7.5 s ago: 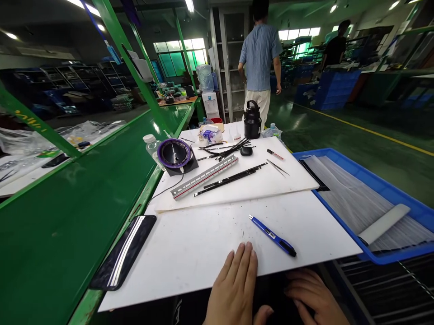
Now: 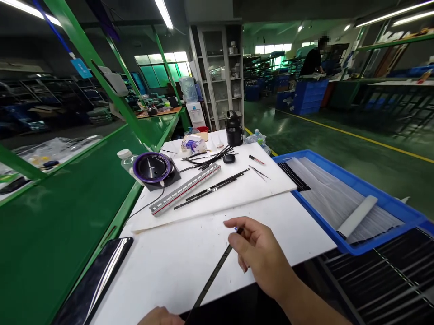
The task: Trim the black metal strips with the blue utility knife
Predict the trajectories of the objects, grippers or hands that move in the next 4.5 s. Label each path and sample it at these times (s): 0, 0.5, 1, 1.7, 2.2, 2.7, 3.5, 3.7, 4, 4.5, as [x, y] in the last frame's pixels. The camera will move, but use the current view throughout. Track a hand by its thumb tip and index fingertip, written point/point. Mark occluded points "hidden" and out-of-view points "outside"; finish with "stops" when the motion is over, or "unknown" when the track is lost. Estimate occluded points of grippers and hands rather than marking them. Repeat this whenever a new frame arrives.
blue utility knife: [239, 230] [239, 230] [239, 230] [232, 296] [220, 307] [208, 318] [212, 303] [213, 300] [214, 296] [215, 297]
black metal strip: [212, 278] [212, 283] [197, 310] outside outside [192, 324] [197, 311] stops
right hand: [230, 234]/[228, 228] [212, 280]/[206, 276] [206, 276]/[196, 281] [244, 290]/[237, 296] unknown

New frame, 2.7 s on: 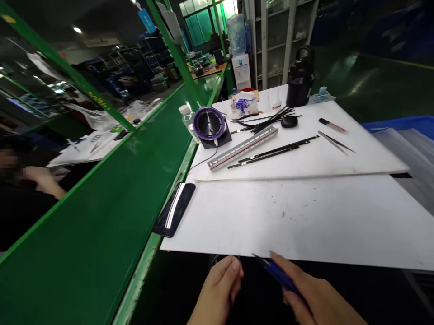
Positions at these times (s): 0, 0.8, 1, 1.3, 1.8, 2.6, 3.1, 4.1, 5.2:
blue utility knife: [282, 277] [280, 264] [280, 261] [279, 258] [281, 259] [280, 255] hidden hidden [288, 262]
black metal strip: [250, 266] [251, 255] [251, 254] [251, 255] [251, 255] [249, 254] [246, 269] [250, 261] [251, 259]
left hand: [241, 261]/[243, 282] [248, 253]/[251, 274] [249, 252]/[252, 277] [249, 251]/[251, 276] [250, 250]/[251, 275] [252, 252]/[253, 274] [248, 252]/[257, 272] [252, 251]/[253, 274] [251, 252]/[251, 277]
right hand: [287, 291]/[265, 259] [286, 295]/[255, 251] [285, 294]/[254, 252] [287, 294]/[256, 252] [287, 296]/[257, 252] [283, 294]/[255, 247] [296, 292]/[266, 248] [288, 291]/[259, 250] [288, 294]/[259, 252]

